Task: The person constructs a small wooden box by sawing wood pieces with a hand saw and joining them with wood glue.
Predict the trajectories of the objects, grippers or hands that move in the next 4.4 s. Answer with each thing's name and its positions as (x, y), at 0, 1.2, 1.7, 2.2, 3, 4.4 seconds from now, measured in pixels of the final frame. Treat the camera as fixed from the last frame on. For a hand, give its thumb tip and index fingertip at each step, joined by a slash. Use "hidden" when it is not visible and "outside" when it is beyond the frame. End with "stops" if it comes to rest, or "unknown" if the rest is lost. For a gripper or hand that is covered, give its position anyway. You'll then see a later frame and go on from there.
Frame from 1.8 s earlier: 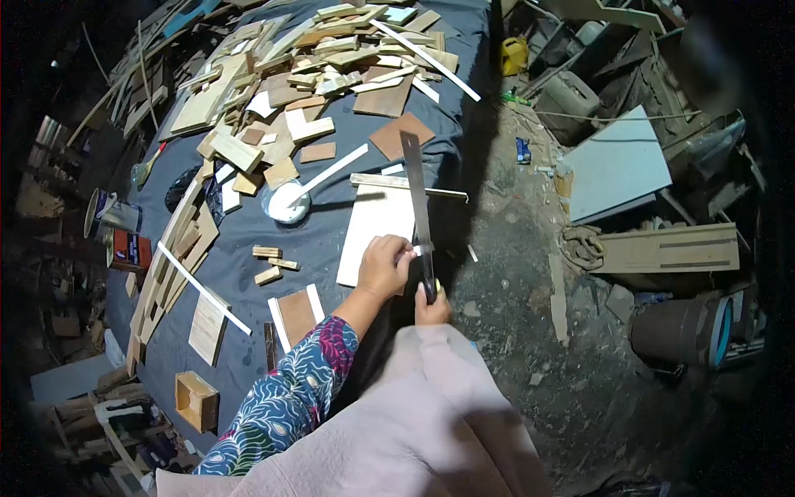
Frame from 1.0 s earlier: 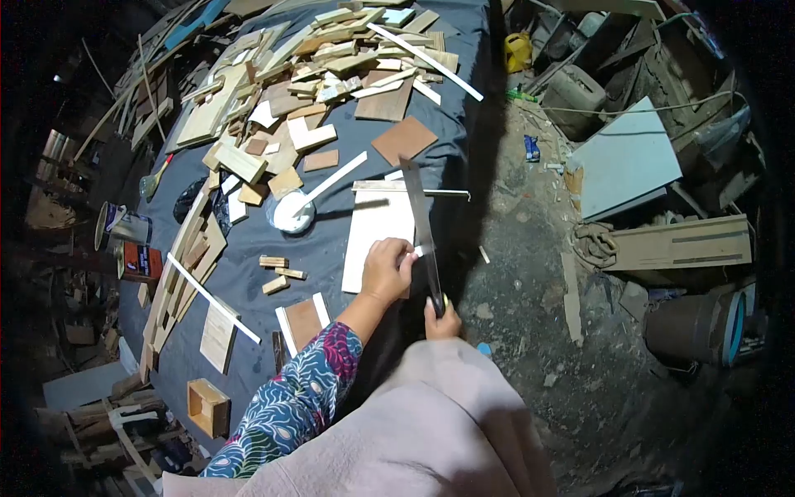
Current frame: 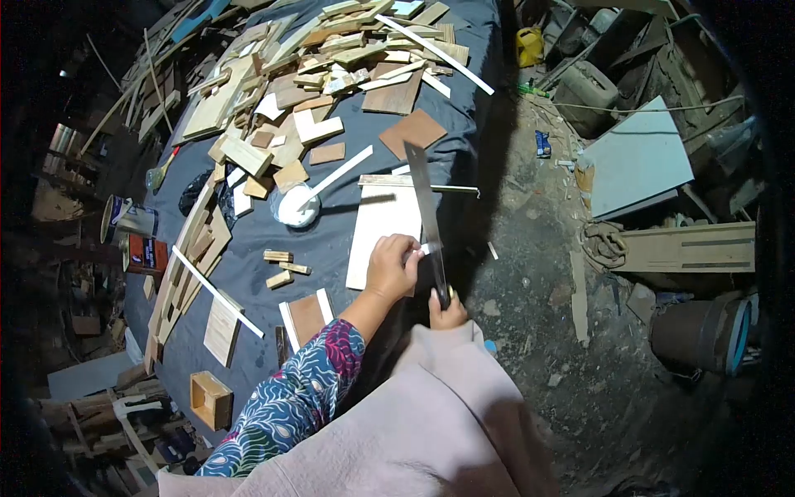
hand saw with black and orange handle: (432, 241) (433, 248) (425, 228) (468, 239) (415, 258) (459, 234)
right hand: (431, 292)/(444, 289) (432, 291)/(445, 288) (430, 280)/(443, 279) (446, 287)/(450, 287) (440, 300)/(453, 294) (453, 284)/(459, 280)

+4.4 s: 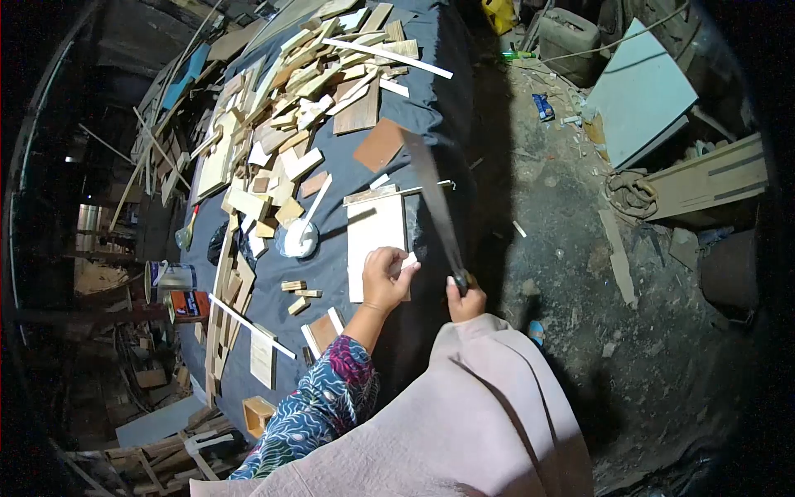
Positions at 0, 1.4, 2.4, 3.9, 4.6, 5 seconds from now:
hand saw with black and orange handle: (446, 230) (407, 294) (410, 294) (437, 318) (433, 333) (428, 322)
small white wood strip: (409, 261) (391, 280) stops
left hand: (411, 263)/(401, 259) (390, 282)/(384, 280) stops
right hand: (448, 280)/(456, 274) (432, 351)/(454, 359) (436, 355)/(456, 362) (453, 379)/(473, 387) stops

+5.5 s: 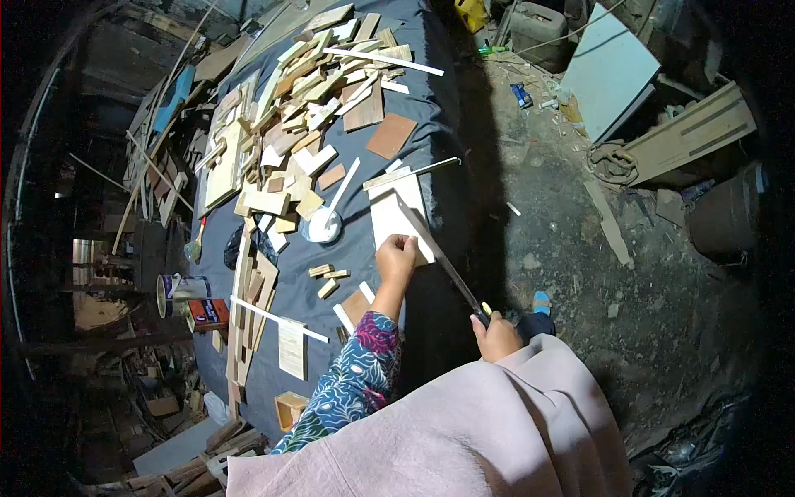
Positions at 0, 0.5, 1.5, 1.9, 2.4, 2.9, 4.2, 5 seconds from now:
hand saw with black and orange handle: (451, 270) (448, 274) (455, 250) (469, 148) (363, 104) (334, 144) (345, 136) (345, 136)
brown plywood panel with white edge strips: (355, 307) (355, 307) (355, 307) (355, 307) (355, 307) (355, 307) (363, 323) (377, 311)
small white wood strip: (409, 240) (405, 237) (377, 247) hidden hidden hidden hidden hidden
left hand: (413, 237)/(407, 243) (411, 236)/(406, 241) (382, 247)/(378, 244) (384, 215)/(387, 216) (384, 218)/(381, 220) (385, 283)/(390, 286) (357, 342)/(353, 341) (359, 326)/(341, 321)
right hand: (476, 318)/(492, 324) (481, 317)/(497, 320) (499, 308)/(518, 308) (534, 211)/(551, 206) (399, 102)/(397, 88) (360, 135)/(354, 124) (403, 277)/(403, 275) (388, 290)/(382, 280)

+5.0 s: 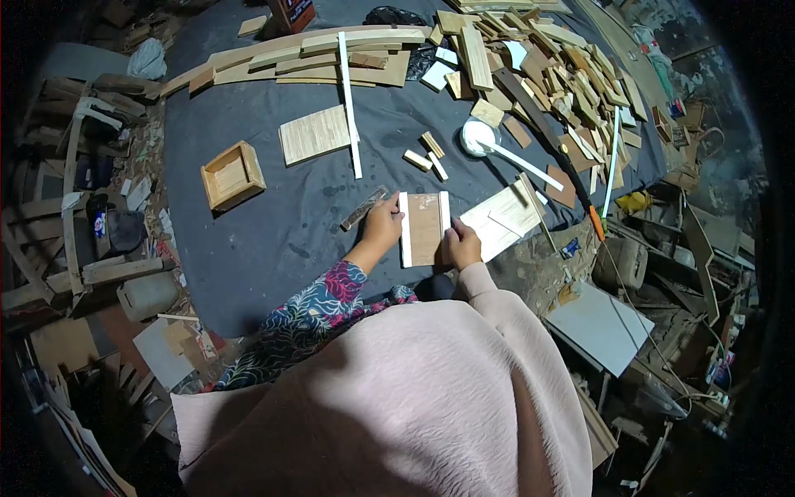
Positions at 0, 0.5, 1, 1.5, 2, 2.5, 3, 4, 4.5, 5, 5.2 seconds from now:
brown plywood panel with white edge strips: (425, 229) (422, 229) (421, 228) (421, 228) (423, 229) (422, 229) (422, 229) (429, 228) (450, 227) (462, 221) (460, 222)
left hand: (401, 215)/(396, 193) (402, 223)/(391, 198) (402, 231)/(394, 212) (402, 230)/(395, 213) (404, 240)/(396, 221) (404, 240)/(397, 220) (403, 242)/(398, 212) (404, 242)/(398, 216) (413, 244)/(403, 222) (455, 231)/(447, 207) (453, 231)/(447, 209)
right hand: (449, 232)/(452, 221) (446, 228)/(452, 221) (449, 245)/(454, 243) (445, 245)/(451, 245) (452, 254)/(454, 254) (450, 255)/(454, 255) (442, 230)/(448, 223) (492, 239)/(492, 237) (472, 248)/(470, 244) (511, 232)/(509, 228) (484, 254)/(483, 245)

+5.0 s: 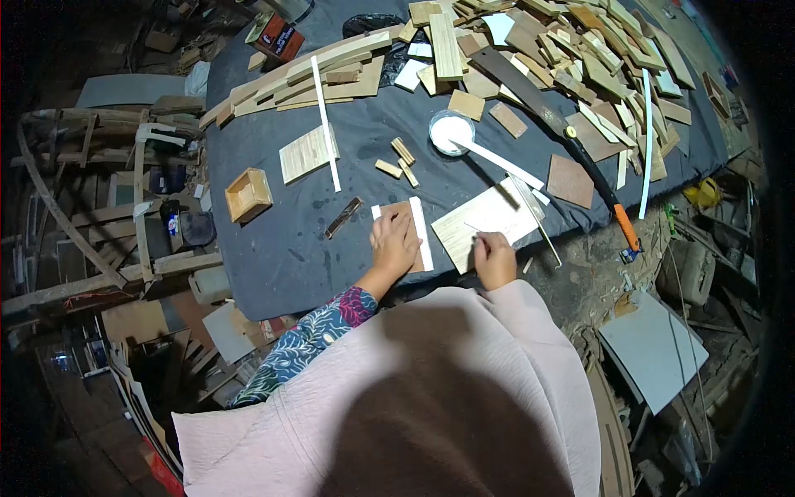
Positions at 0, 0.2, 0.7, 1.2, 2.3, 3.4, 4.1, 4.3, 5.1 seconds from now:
brown plywood panel with white edge strips: (402, 234) (404, 234) (401, 235) (397, 238) (388, 240) (371, 246) (380, 244) stops
white glue spreading stick: (502, 162) (502, 162) (502, 162) (502, 162) (469, 160) (491, 168) (501, 170) stops
left hand: (418, 240)/(408, 216) (418, 240)/(412, 217) (418, 241)/(415, 219) (412, 237)/(411, 216) (388, 265)/(380, 253) (388, 267)/(376, 254) (389, 261)/(386, 249) (392, 261)/(393, 251) (391, 261)/(385, 248)
right hand: (479, 243)/(478, 237) (445, 266)/(449, 256) (428, 275)/(430, 267) (471, 235)/(472, 230) (474, 168)/(474, 157) (491, 170)/(496, 159) (444, 254)/(450, 247) (442, 256)/(447, 248) (451, 255)/(452, 249)

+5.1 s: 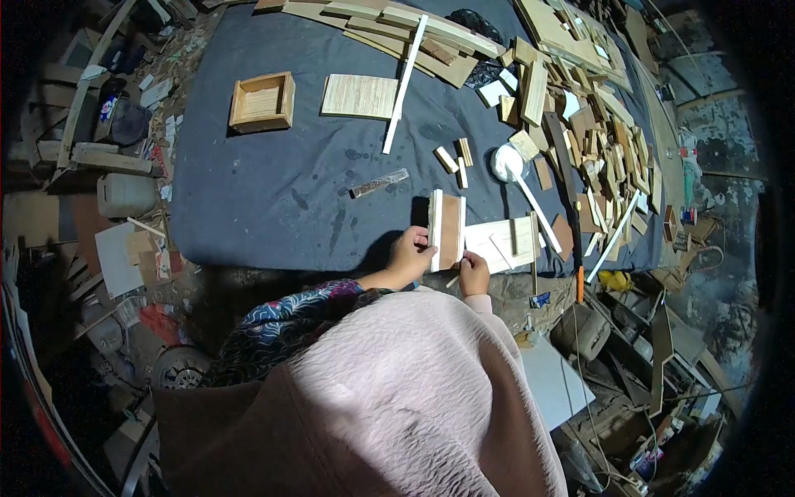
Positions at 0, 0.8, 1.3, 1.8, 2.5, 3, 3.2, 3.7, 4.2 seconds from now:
left hand: (433, 249)/(426, 234) (414, 216)/(413, 190) (412, 219)/(409, 201) (402, 230)/(398, 232) (504, 249)/(500, 244) (481, 243)/(483, 250) (486, 238)/(486, 254) (358, 349)/(378, 340) outside
right hand: (463, 260)/(462, 254) (456, 271)/(462, 263) (502, 265)/(508, 258) (510, 257)/(515, 248) (494, 254)/(500, 236) (533, 432)/(530, 413) (552, 442)/(553, 422) (564, 463)/(563, 446) (564, 449)/(560, 436)

